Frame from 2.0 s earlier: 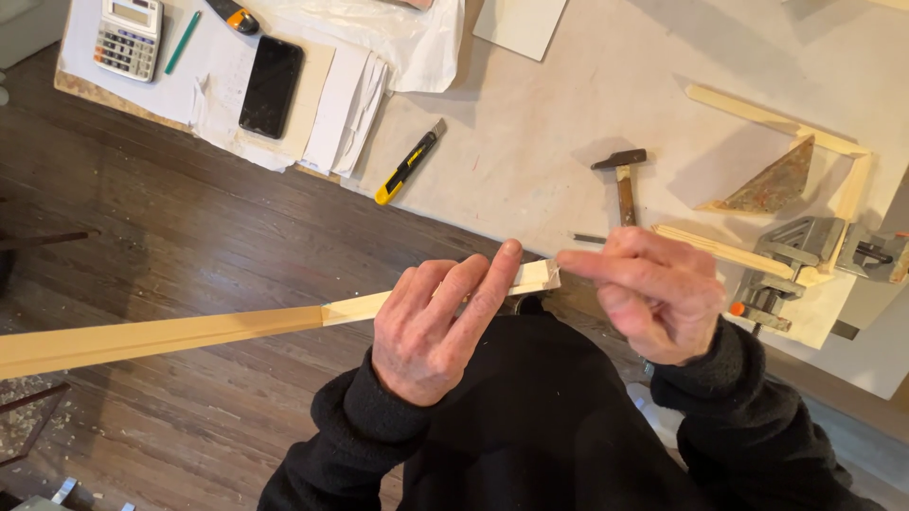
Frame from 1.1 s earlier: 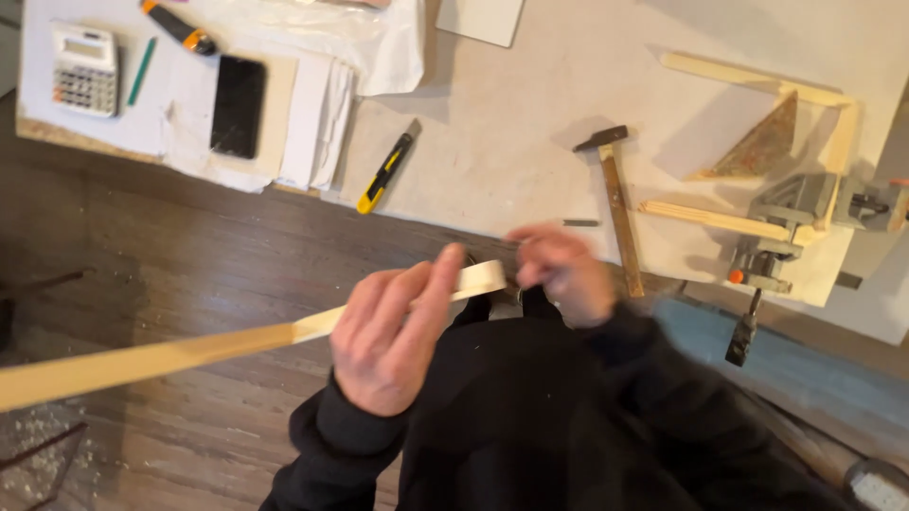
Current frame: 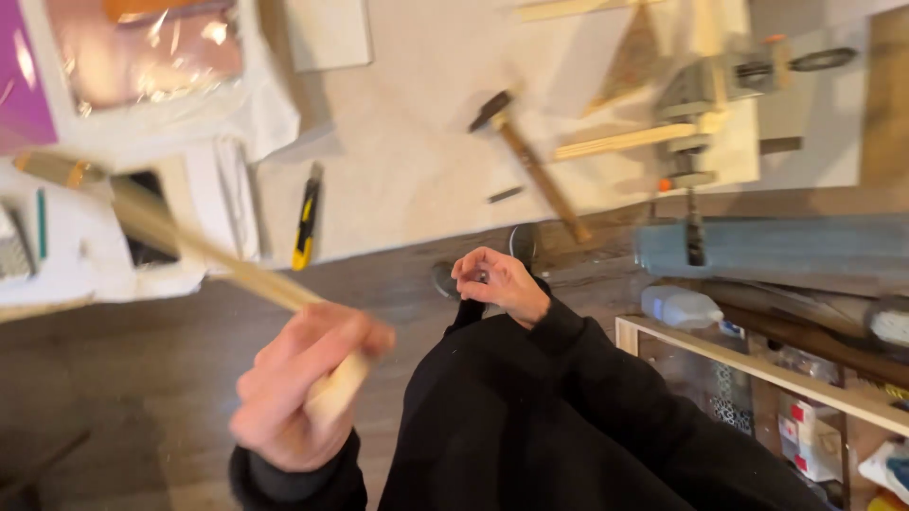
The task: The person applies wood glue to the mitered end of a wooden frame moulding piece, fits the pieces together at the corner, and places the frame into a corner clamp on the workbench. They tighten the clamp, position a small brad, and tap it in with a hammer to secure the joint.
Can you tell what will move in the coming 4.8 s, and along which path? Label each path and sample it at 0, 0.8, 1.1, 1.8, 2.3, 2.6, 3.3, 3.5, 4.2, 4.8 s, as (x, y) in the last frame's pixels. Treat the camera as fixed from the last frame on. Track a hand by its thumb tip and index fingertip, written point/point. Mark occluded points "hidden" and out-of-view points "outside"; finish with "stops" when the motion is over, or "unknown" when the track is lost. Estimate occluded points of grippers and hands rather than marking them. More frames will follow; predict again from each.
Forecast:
L-shaped wooden frame half: (234, 267) (593, 153) (611, 131) (589, 157) (611, 132) (611, 132) (611, 132) (611, 132) (611, 132) (603, 118)
L-shaped wooden frame half: (596, 4) (596, 4) (596, 4) (596, 4) (596, 4) (596, 4) outside outside outside outside
wooden-handled hammer: (530, 163) (530, 163) (530, 163) (530, 163) (544, 176) (518, 145) stops
paint-stained triangular block: (629, 64) (629, 64) (629, 64) (629, 64) (629, 64) (629, 64) (767, 53) (782, 48) (784, 54) (817, 47)
short wooden spacer strip: (625, 141) (625, 141) (625, 141) (625, 141) (625, 141) (625, 141) (625, 141) (625, 141) (625, 141) (686, 146)
left hand: (367, 343)/(365, 309) (498, 53)/(496, 44) (522, 43)/(519, 28) (516, 87)/(495, 66) (478, 134)/(494, 106) (600, 111)/(605, 81) (749, 67)/(750, 23) (767, 59)/(775, 14) (767, 60)/(776, 20) (675, 147)/(705, 99)
right hand: (470, 290)/(467, 268) (679, 142)/(673, 122) (694, 148)/(679, 127) (758, 199)/(748, 167) (597, 267)/(601, 219) (723, 216)/(727, 193) (797, 13)/outside (797, 6)/outside (808, 0)/outside (840, 61)/outside

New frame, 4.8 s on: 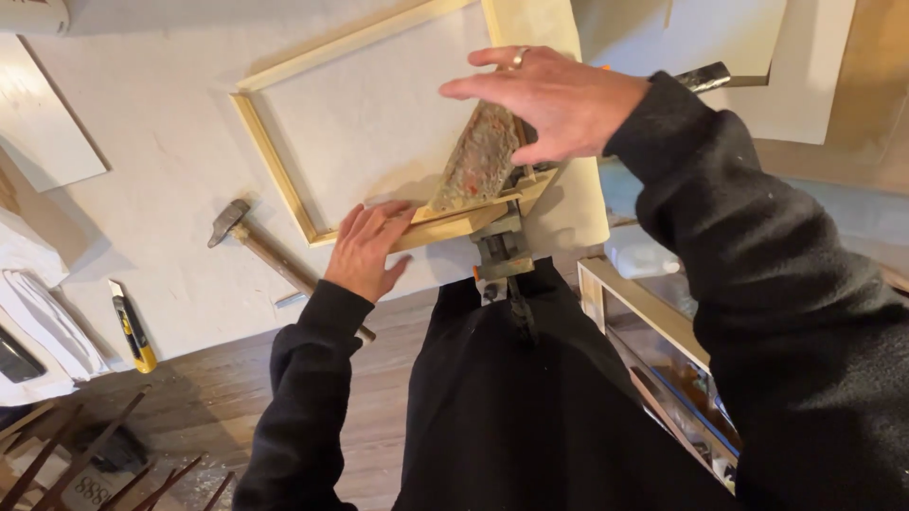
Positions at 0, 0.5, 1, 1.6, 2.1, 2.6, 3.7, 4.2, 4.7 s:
L-shaped wooden frame half: (331, 237) (320, 252) (314, 256) (315, 257) (320, 244) (360, 246) stops
paint-stained triangular block: (479, 159) (461, 193) (453, 194) (452, 195) (484, 148) stops
short wooden spacer strip: (440, 229) (432, 240) (425, 240) (429, 233) (438, 222) (491, 190) (510, 188) (509, 187) (508, 202)
black clamp screw handle: (523, 317) (523, 317) (523, 317) (523, 317) (523, 317) (533, 312) (536, 319) (541, 318) (533, 298)
left hand: (403, 257)/(412, 208) (393, 258)/(413, 216) (393, 258)/(412, 216) (394, 256)/(411, 215) (394, 253)/(409, 231) (445, 237)/(473, 208) (489, 219)/(511, 196) (491, 217)/(510, 196) (494, 228)/(511, 201)
right hand: (513, 164)/(449, 86) (513, 176)/(437, 129) (488, 194)/(432, 143) (481, 177)/(434, 144) (584, 198)/(593, 159) (515, 322)/(542, 288) (551, 316)/(532, 307) (539, 323)/(528, 314) (508, 290)/(521, 306)

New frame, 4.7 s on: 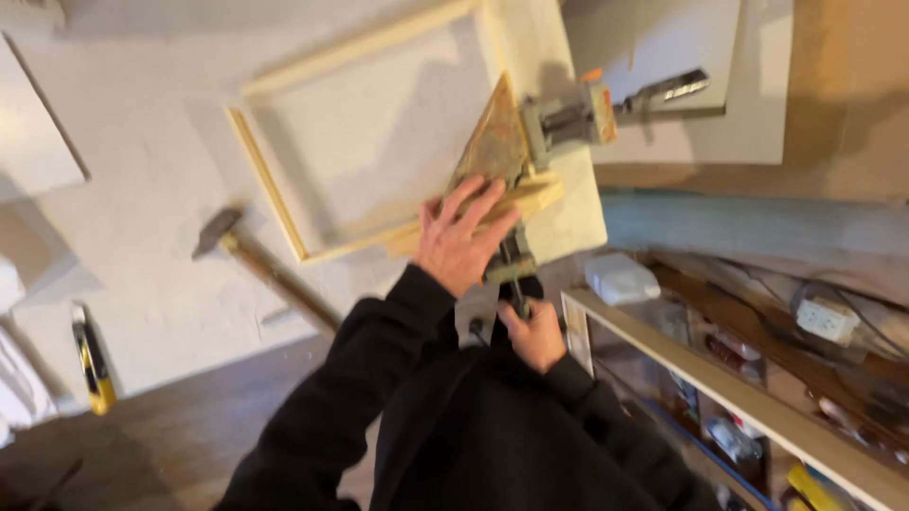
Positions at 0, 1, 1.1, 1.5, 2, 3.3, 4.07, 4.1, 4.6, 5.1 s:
L-shaped wooden frame half: (366, 45) (391, 81) (392, 87) (366, 70) stops
short wooden spacer strip: (511, 204) (414, 266) stops
black clamp screw handle: (521, 307) (519, 344) (519, 344) (519, 344) (519, 344) (519, 344) (519, 344) (519, 344) (518, 336) (516, 323)
black clamp screw handle: (672, 88) (672, 88) (672, 88) (672, 88) (651, 149) (650, 141) (620, 123) (620, 122) (616, 65) (616, 65)
left hand: (492, 231)/(511, 206) (513, 268)/(532, 225) (513, 269)/(532, 224) (514, 261)/(522, 226) (512, 260)/(525, 220) (511, 261)/(521, 226) (503, 243)/(508, 207) (500, 245)/(504, 207) (502, 229)/(505, 186) (500, 224)/(506, 180)
right hand: (498, 298)/(510, 315) (501, 74)/(503, 42) (500, 79)/(503, 41) (612, 148)/(612, 87) (658, 140)/(648, 136) (648, 135)/(642, 147) (605, 155)/(618, 135) (601, 148)/(615, 119) (529, 326)/(499, 350) (487, 312)/(550, 276)

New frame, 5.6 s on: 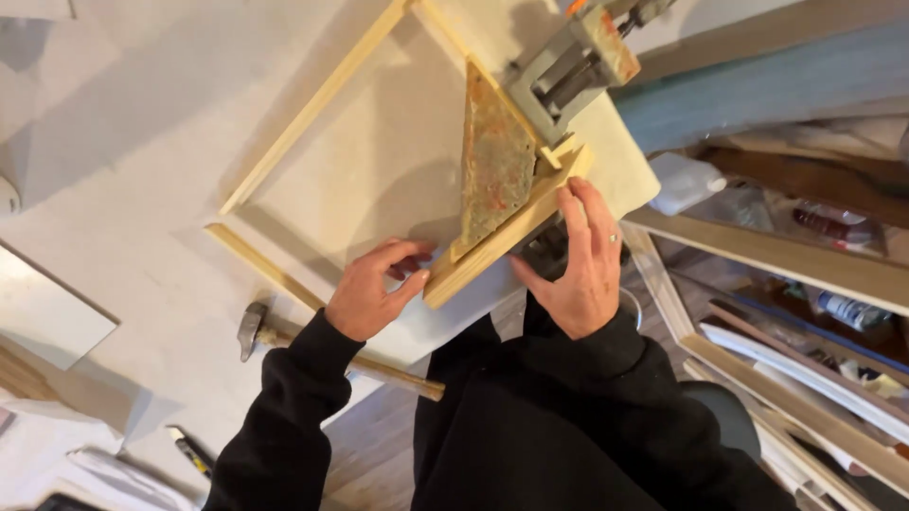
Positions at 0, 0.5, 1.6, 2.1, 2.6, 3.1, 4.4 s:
L-shaped wooden frame half: (305, 295) (319, 284) (321, 278) (318, 279) (329, 294) (331, 303) (331, 276)
short wooden spacer strip: (504, 234) (482, 250) (474, 256) (471, 256) (461, 271) (457, 282) (477, 261)
left hand: (425, 273)/(428, 246) (427, 269)/(439, 246) (433, 266)/(444, 243) (432, 267)/(441, 248) (425, 282)/(425, 255) (414, 302)/(415, 270) (436, 262)/(429, 232)
right hand: (517, 259)/(565, 186) (522, 250)/(545, 199) (520, 254)/(533, 214) (522, 255)/(537, 214) (528, 262)/(541, 224) (533, 283)/(555, 236) (558, 168)/(573, 149)

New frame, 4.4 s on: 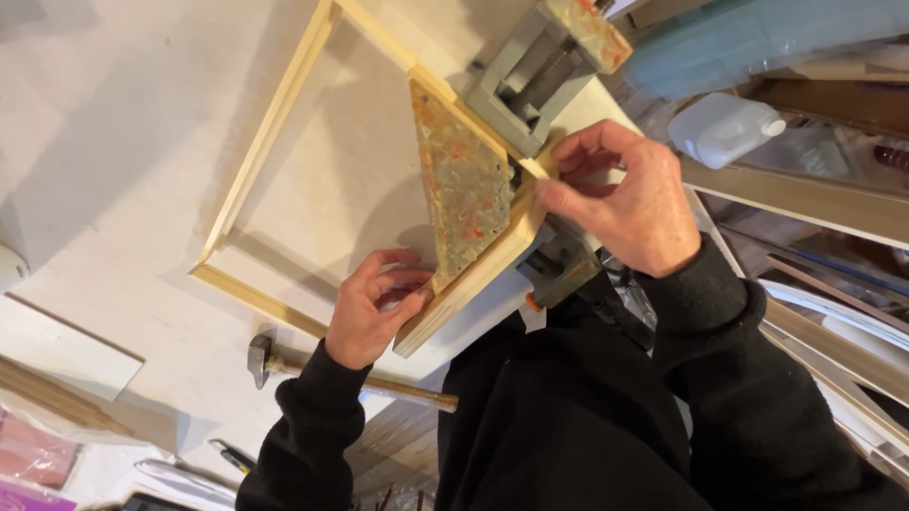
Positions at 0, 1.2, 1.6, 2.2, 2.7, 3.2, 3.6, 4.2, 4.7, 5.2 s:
L-shaped wooden frame half: (305, 324) (302, 317) (306, 318) (308, 320) (294, 310) (288, 310) (285, 315) (289, 313) (289, 311) (301, 319)
short wooden spacer strip: (473, 278) (469, 269) (473, 269) (472, 269) (460, 266) stops
black clamp screw handle: (625, 288) (625, 288) (625, 288) (625, 288) (625, 288) (625, 288) (614, 300) (600, 314) (600, 310) (587, 306)
left hand: (422, 292)/(414, 256) (417, 285)/(408, 249) (418, 284)/(411, 253) (414, 285)/(409, 277) (405, 280)/(398, 270) (403, 286)/(394, 272) (400, 287)/(394, 275) (402, 285)/(395, 275) (401, 283)/(395, 268) (399, 279)/(385, 257)
right hand: (546, 184)/(565, 157) (551, 165)/(554, 153) (550, 171)/(546, 156) (551, 174)/(547, 167) (573, 189)/(550, 161) (601, 198)/(610, 170) (606, 286)/(637, 233) (619, 309)/(593, 321) (587, 320)/(596, 292) (611, 299)/(603, 275)

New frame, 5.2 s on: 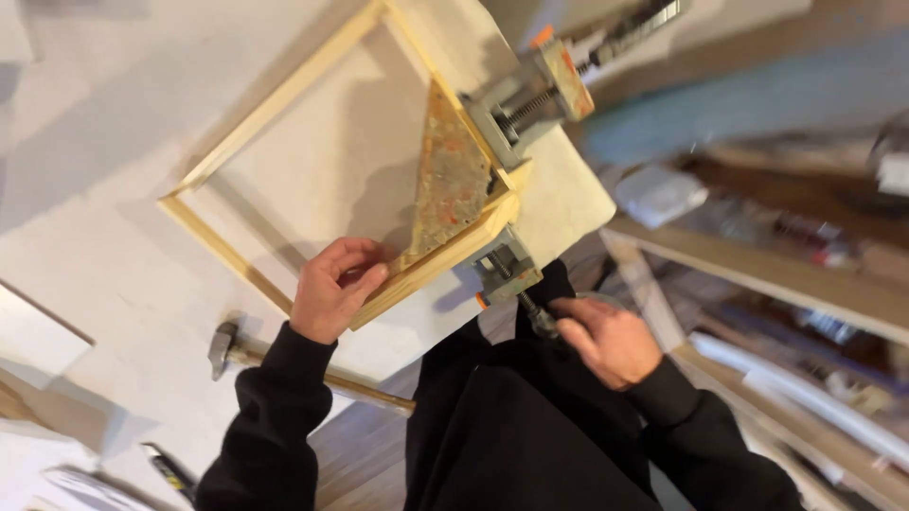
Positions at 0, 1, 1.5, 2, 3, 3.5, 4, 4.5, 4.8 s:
L-shaped wooden frame half: (277, 298) (365, 282) stops
black clamp screw handle: (547, 324) (560, 335) (573, 304) (553, 358) hidden hidden hidden hidden hidden
black clamp screw handle: hidden (652, 67) (644, 26) (556, 141) (306, 469) stops
strip of metal brads: (316, 389) (316, 389) (316, 389) (322, 394) (330, 494) (337, 496) (337, 498) (317, 400) (290, 420)
small metal brad: hidden hidden hidden hidden hidden hidden (342, 493) (330, 449) (332, 432)
left hand: (382, 270)/(373, 249) (573, 319)/(576, 333) (585, 282)/(576, 295) (329, 404)/(305, 395) (333, 500)/(337, 482) (338, 500)/(342, 487) (340, 502)/(345, 494) (321, 396)/(315, 392) (309, 418)/(290, 415)
right hand: (568, 320)/(563, 299) (653, 83)/(701, 50) (647, 42)/(665, 9) unknown

